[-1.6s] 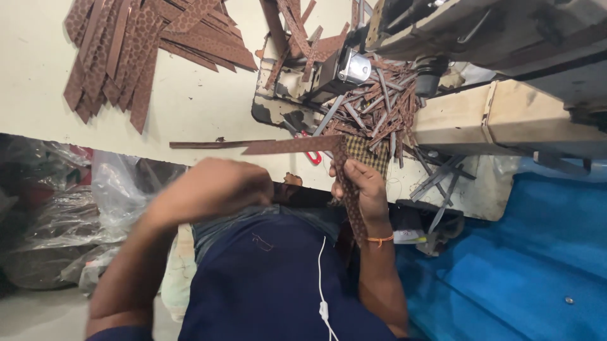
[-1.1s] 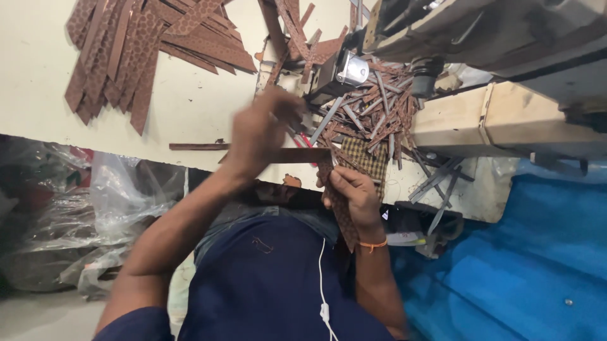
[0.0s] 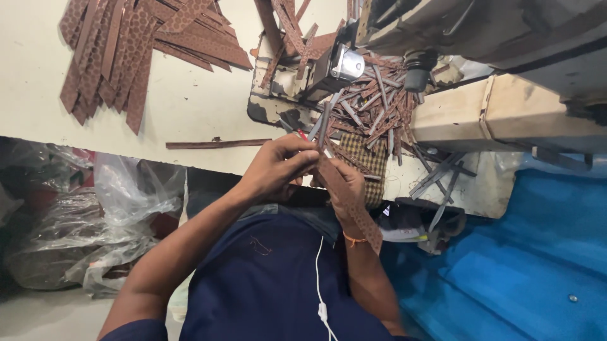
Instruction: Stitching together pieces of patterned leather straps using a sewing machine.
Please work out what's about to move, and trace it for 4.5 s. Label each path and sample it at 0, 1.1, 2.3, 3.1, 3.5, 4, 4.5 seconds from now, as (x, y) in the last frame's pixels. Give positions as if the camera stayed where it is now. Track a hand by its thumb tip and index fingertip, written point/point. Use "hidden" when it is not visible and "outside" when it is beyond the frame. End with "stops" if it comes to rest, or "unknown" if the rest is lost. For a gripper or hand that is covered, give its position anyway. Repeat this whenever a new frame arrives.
patterned brown leather strap: (324, 167) (328, 172) (329, 178) (343, 117) (339, 77) (340, 74) (343, 61)
thin grey-backed leather strip: (323, 131) (331, 152) (327, 157) (328, 103) (324, 81) (321, 89) (328, 77)
left hand: (313, 155)/(320, 153) (322, 177)/(326, 167) (324, 180)/(315, 169) (337, 107)/(325, 91) (330, 68)/(318, 58) (327, 68)/(321, 55) (330, 67)/(326, 35)
right hand: (323, 167)/(314, 166) (331, 156)/(330, 148) (334, 144)/(352, 135) (333, 127)/(348, 86) (331, 91)/(341, 46) (329, 94)/(343, 59) (340, 86)/(356, 52)

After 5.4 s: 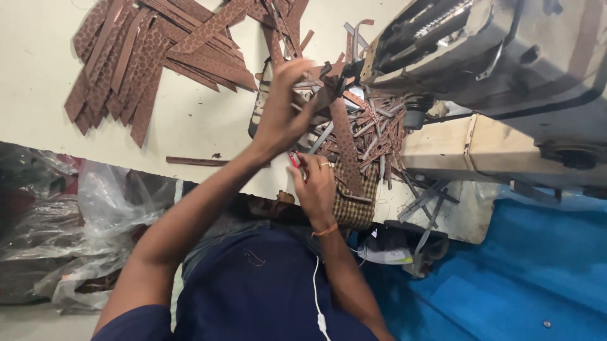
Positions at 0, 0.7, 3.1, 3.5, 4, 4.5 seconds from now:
red thread snips: (295, 160) (309, 129) (295, 150) stops
patterned brown leather strap: (338, 104) (341, 97) (289, 59) hidden hidden hidden
patterned brown leather strap: hidden hidden hidden hidden (109, 9) (295, 143)
thin grey-backed leather strip: hidden hidden hidden (361, 124) (388, 138) (343, 156)
left hand: (315, 96)/(312, 75) (282, 56)/(286, 53) (295, 71)/(301, 79) (170, 47)/(170, 46) outside (311, 187)/(305, 180)
right hand: (293, 167)/(301, 155) (312, 128)/(301, 136) (468, 182)/(502, 165) (356, 134)/(364, 123) (357, 152)/(355, 146) (322, 171)/(319, 163)

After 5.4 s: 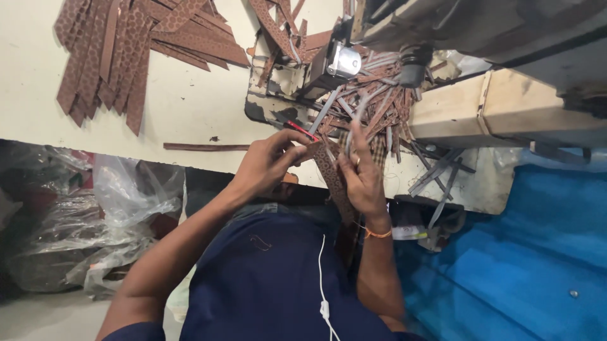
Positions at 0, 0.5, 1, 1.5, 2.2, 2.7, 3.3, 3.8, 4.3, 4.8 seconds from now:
patterned brown leather strap: (322, 156) (321, 161) (326, 157) (316, 163) (325, 163) (320, 139) (326, 170) (324, 180) (324, 180) (319, 164)
thin grey-backed leather strip: (351, 137) (337, 144) (342, 137) (329, 155) (317, 137) (311, 149) (324, 141) (322, 158) (322, 157) (313, 134)
left hand: (301, 151)/(305, 143) (313, 150)/(315, 145) (318, 179)/(318, 162) (305, 153)/(313, 150) (313, 152)/(322, 154) (307, 129)/(312, 127) (318, 169)/(325, 163) (316, 173)/(319, 168) (314, 173)/(312, 163) (313, 156)/(304, 146)
right hand: (344, 157)/(360, 123) (327, 166)/(320, 167) (338, 159)/(329, 161) (337, 162)/(335, 142) (321, 168)/(319, 168) (312, 179)/(314, 167) (324, 157)/(324, 150) (326, 151)/(337, 140) (329, 143)/(341, 139) (315, 166)/(327, 139)

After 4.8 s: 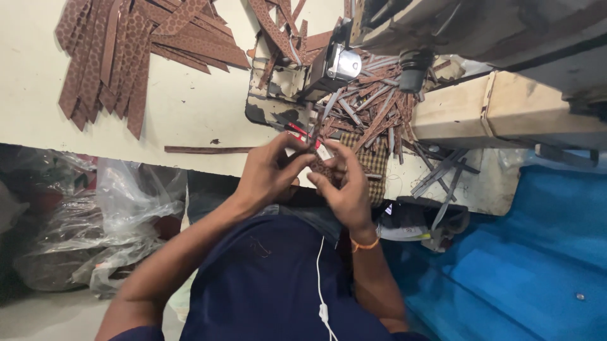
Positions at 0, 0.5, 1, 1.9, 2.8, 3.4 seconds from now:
red thread snips: (297, 131) (297, 131) (297, 131) (297, 131) (303, 127) (302, 106)
patterned brown leather strap: (320, 167) (339, 93) (337, 82) (337, 64) (340, 67) (339, 72)
thin grey-backed leather strip: (314, 137) (312, 103) (310, 102) (320, 78) hidden hidden
left hand: (314, 159)/(305, 149) (327, 76)/(310, 61) (323, 69)/(311, 61) (321, 72)/(321, 40) (291, 66)/(291, 57) (266, 101)/(268, 89)
right hand: (316, 170)/(328, 142) (323, 104)/(332, 68) (321, 96)/(332, 64) (329, 83)/(343, 48) (308, 132)/(305, 129) (303, 110)/(293, 117)

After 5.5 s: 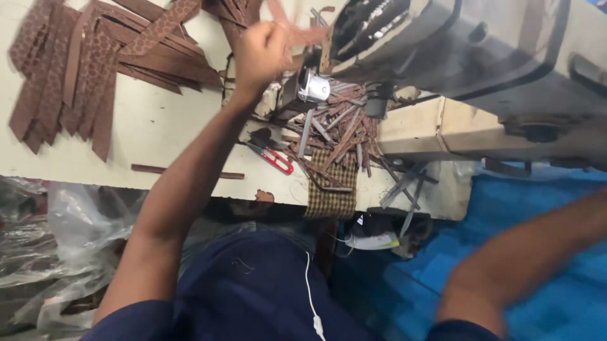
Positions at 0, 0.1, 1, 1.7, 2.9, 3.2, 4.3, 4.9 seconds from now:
patterned brown leather strap: (283, 33) (256, 20) hidden hidden hidden hidden hidden hidden
patterned brown leather strap: hidden hidden (61, 32) (203, 97) (289, 170) (295, 169) (283, 187) (280, 166)
thin grey-backed leather strip: hidden hidden (313, 171) (261, 175) (296, 153) (299, 156) (275, 167) (272, 176)
left hand: (284, 31)/(279, 50) (271, 28)/(273, 45) (83, 18)/(64, 18) (212, 145)/(208, 135) (235, 169)/(233, 168) (169, 177)/(168, 181) (272, 177)/(276, 166) (269, 160)/(271, 159)

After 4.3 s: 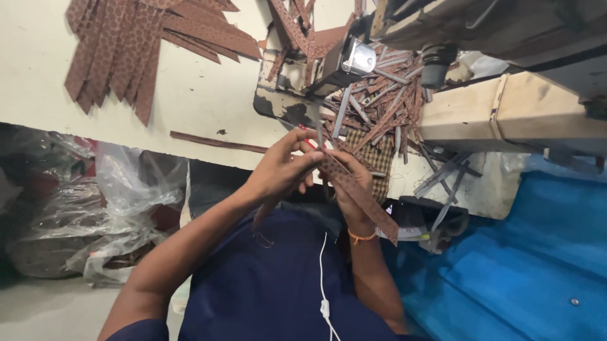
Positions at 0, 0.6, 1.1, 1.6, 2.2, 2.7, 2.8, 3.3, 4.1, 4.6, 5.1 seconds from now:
red thread snips: (305, 138) (305, 138) (305, 138) (305, 138) (305, 138) (305, 138) (305, 138) (305, 138) (305, 138) (305, 138) (300, 127)
patterned brown leather strap: (327, 164) (327, 141) (326, 160) (334, 170) (330, 173) (331, 173) (330, 172) (354, 98) (353, 63) (354, 54) (345, 58)
thin grey-backed leather strip: (321, 142) (316, 151) (326, 141) (333, 149) (327, 150) (329, 145) (329, 144) (347, 84) (332, 89) hidden hidden
left hand: (318, 152)/(322, 141) (316, 134)/(318, 134) (318, 154)/(323, 149) (325, 167)/(329, 156) (318, 165)/(316, 159) (322, 169)/(315, 158) (322, 164)/(315, 154) (342, 92)/(332, 74) (337, 62)/(336, 33) (338, 68)/(340, 31) (323, 33)/(323, 17)
right hand: (327, 169)/(330, 149) (314, 173)/(315, 165) (327, 153)/(329, 145) (336, 152)/(333, 147) (330, 150)/(341, 142) (332, 141)/(346, 137) (334, 139)/(346, 133) (344, 121)/(359, 89) (348, 82)/(363, 49) (343, 149)/(345, 146) (305, 136)/(305, 127)

